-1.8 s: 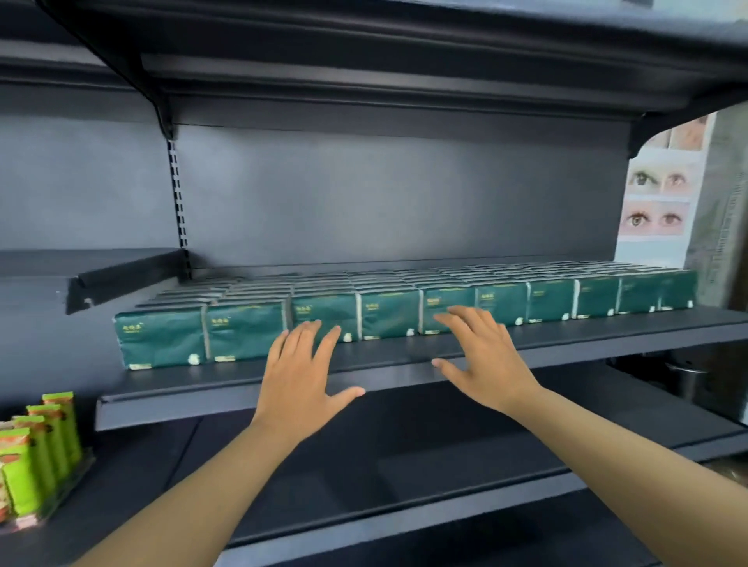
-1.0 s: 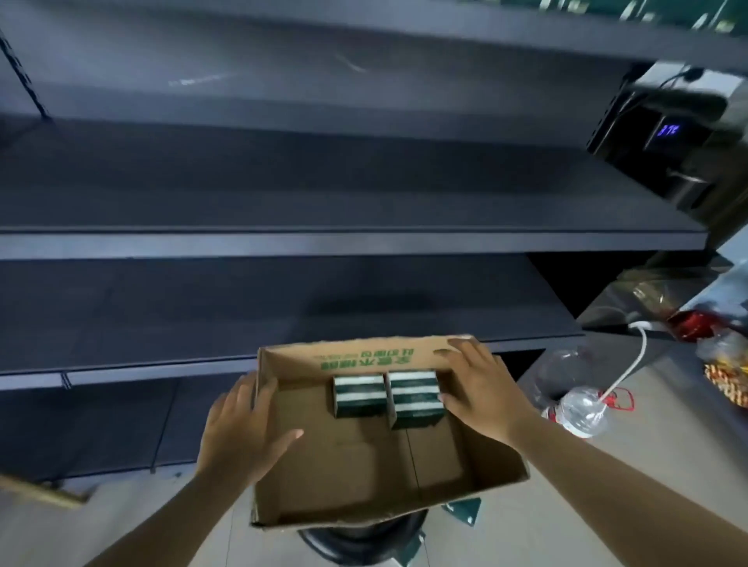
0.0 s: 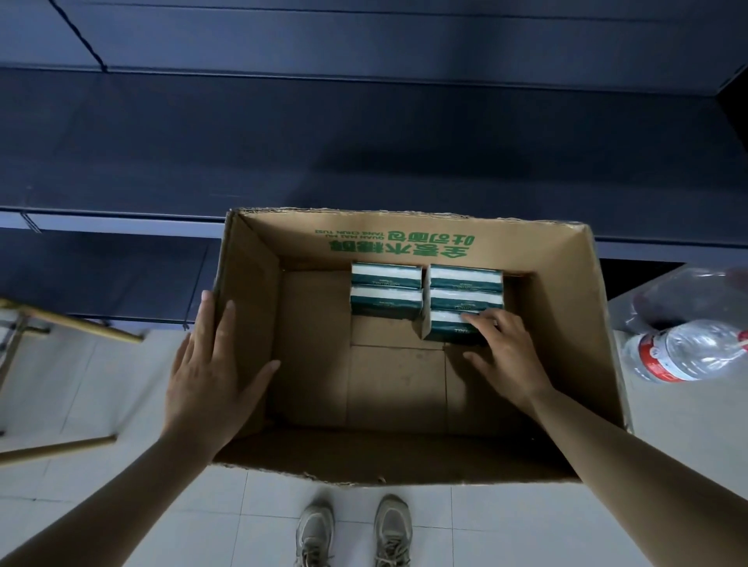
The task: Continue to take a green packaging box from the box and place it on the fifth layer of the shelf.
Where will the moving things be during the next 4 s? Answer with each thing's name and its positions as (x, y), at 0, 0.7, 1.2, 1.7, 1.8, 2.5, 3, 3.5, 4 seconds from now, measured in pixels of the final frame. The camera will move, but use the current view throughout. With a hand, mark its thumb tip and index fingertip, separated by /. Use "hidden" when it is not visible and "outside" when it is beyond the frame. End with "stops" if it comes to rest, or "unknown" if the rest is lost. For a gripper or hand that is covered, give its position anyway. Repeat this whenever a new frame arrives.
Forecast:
green tissue pack: (458, 326) (456, 332) (423, 251) hidden hidden hidden hidden hidden hidden
left hand: (280, 357)/(231, 300) (282, 358)/(239, 302) (207, 279)/(152, 180) unknown
right hand: (468, 351)/(466, 311) (464, 341)/(450, 325) (449, 250)/(427, 217) unknown

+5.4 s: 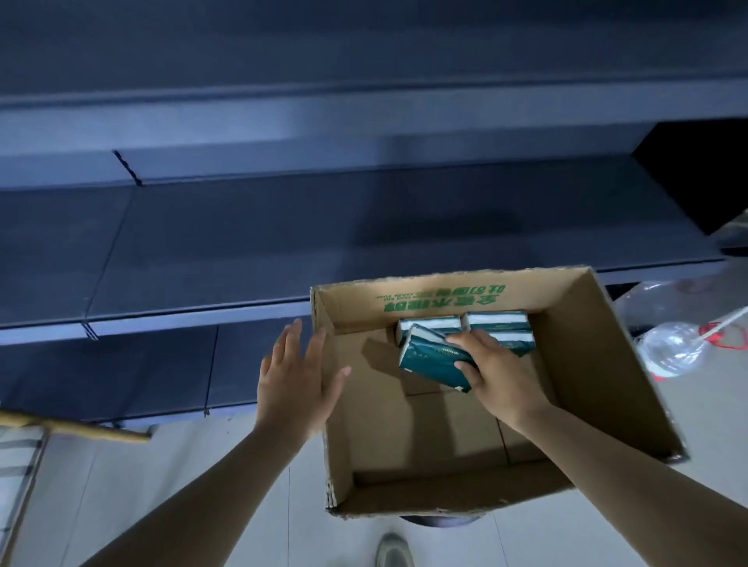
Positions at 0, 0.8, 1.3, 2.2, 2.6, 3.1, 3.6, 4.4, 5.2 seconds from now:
green tissue pack: (428, 326) (428, 326) (428, 326) (428, 326) (428, 326) (428, 326) (426, 328) (467, 303) hidden

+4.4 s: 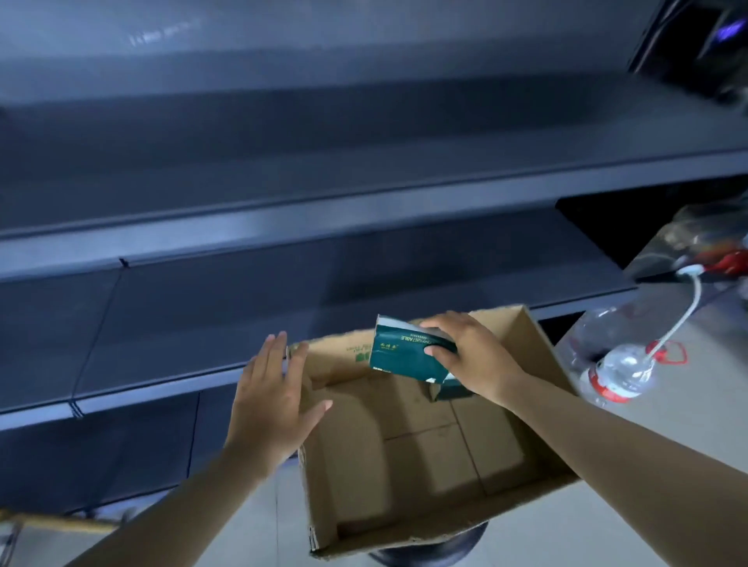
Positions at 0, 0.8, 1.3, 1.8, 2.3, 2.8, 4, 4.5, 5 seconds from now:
green tissue pack: (411, 350) outside outside outside stops
green tissue pack: (456, 390) (456, 390) (456, 390) (456, 390) (456, 390) (456, 390) (504, 279) outside outside
left hand: (325, 407)/(298, 350) outside outside outside (369, 385)/(347, 355) (342, 418)/(305, 393) (370, 350)/(321, 274) outside outside
right hand: (426, 345)/(418, 322) outside outside outside (523, 326)/(504, 293) (476, 393)/(461, 369) (524, 278)/(501, 248) outside outside

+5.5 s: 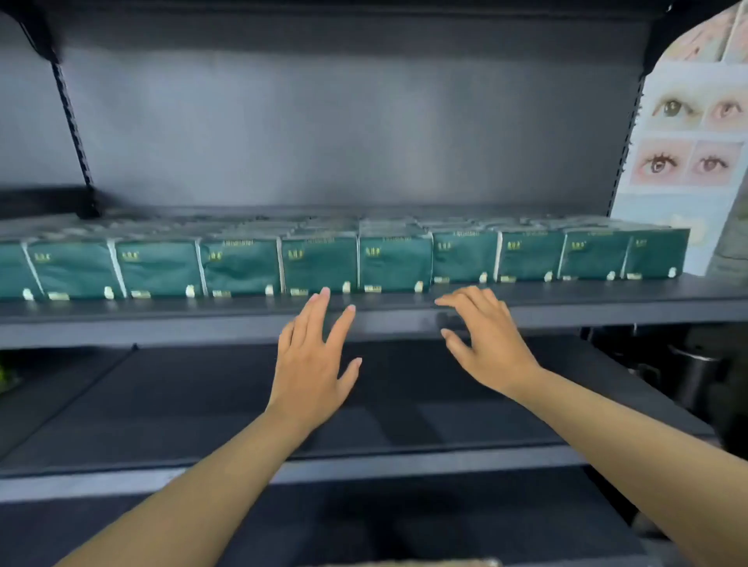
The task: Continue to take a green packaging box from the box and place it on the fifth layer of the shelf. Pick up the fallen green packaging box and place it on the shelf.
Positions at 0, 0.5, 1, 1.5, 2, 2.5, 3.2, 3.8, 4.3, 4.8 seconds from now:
green tissue pack: outside outside outside outside outside (488, 474) (484, 270) (470, 261) stops
left hand: (356, 370)/(345, 316) outside outside outside outside (356, 532)/(321, 474) (435, 299)/(408, 271) (450, 321)/(412, 283) outside outside
right hand: (446, 336)/(437, 310) outside outside outside outside (513, 473)/(483, 445) (493, 258)/(481, 240) (497, 296)/(496, 251) outside outside

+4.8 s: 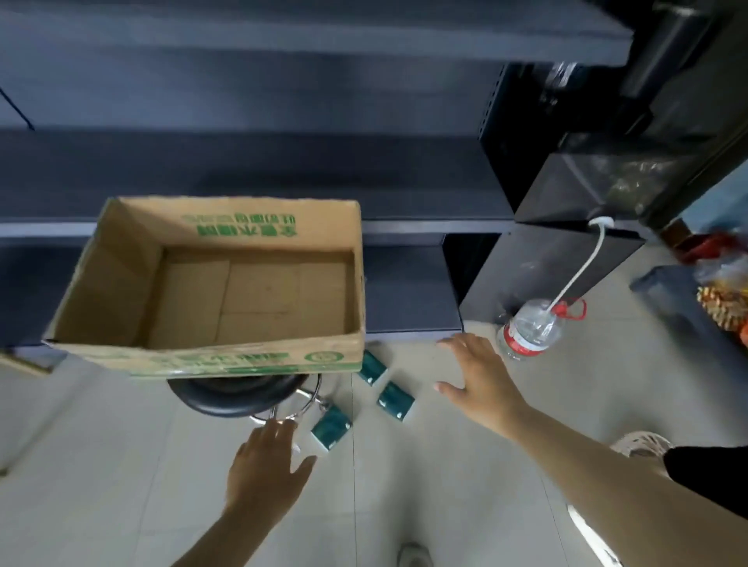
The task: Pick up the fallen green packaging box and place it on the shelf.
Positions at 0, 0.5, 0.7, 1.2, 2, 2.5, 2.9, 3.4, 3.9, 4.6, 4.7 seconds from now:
green tissue pack: (331, 428) (331, 428) (331, 428) (330, 431) (353, 433) (399, 356) hidden hidden outside outside outside
left hand: (315, 462)/(297, 436) (320, 485)/(296, 486) (316, 482)/(294, 487) (322, 468)/(300, 464) (332, 461)/(307, 450) (345, 376)/(284, 339) unknown
right hand: (433, 386)/(435, 347) (382, 425)/(380, 401) (357, 428)/(352, 408) (335, 428)/(324, 411) (373, 424)/(367, 416) (447, 349)/(447, 306) unknown

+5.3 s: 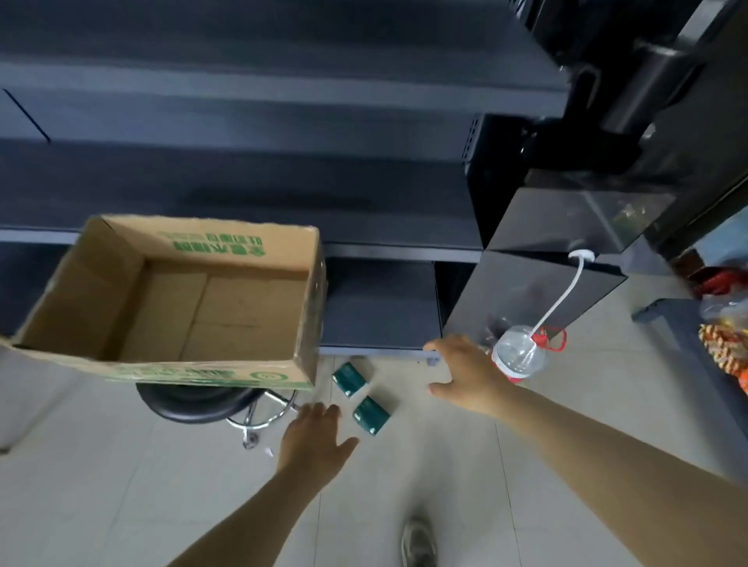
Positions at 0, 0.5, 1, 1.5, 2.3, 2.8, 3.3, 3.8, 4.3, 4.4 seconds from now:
green tissue pack: (370, 415) (370, 415) (370, 416) (369, 418) (450, 203) outside outside outside stops
left hand: (360, 425)/(343, 405) (349, 455)/(329, 442) (350, 458)/(335, 434) (358, 437)/(342, 418) (398, 235)/(372, 199) outside outside outside (419, 317)/(396, 269) (398, 393)/(376, 351)
right hand: (426, 382)/(423, 343) (397, 416)/(409, 400) (373, 428)/(382, 412) (384, 418)/(378, 408) (501, 191)/(487, 141) unknown

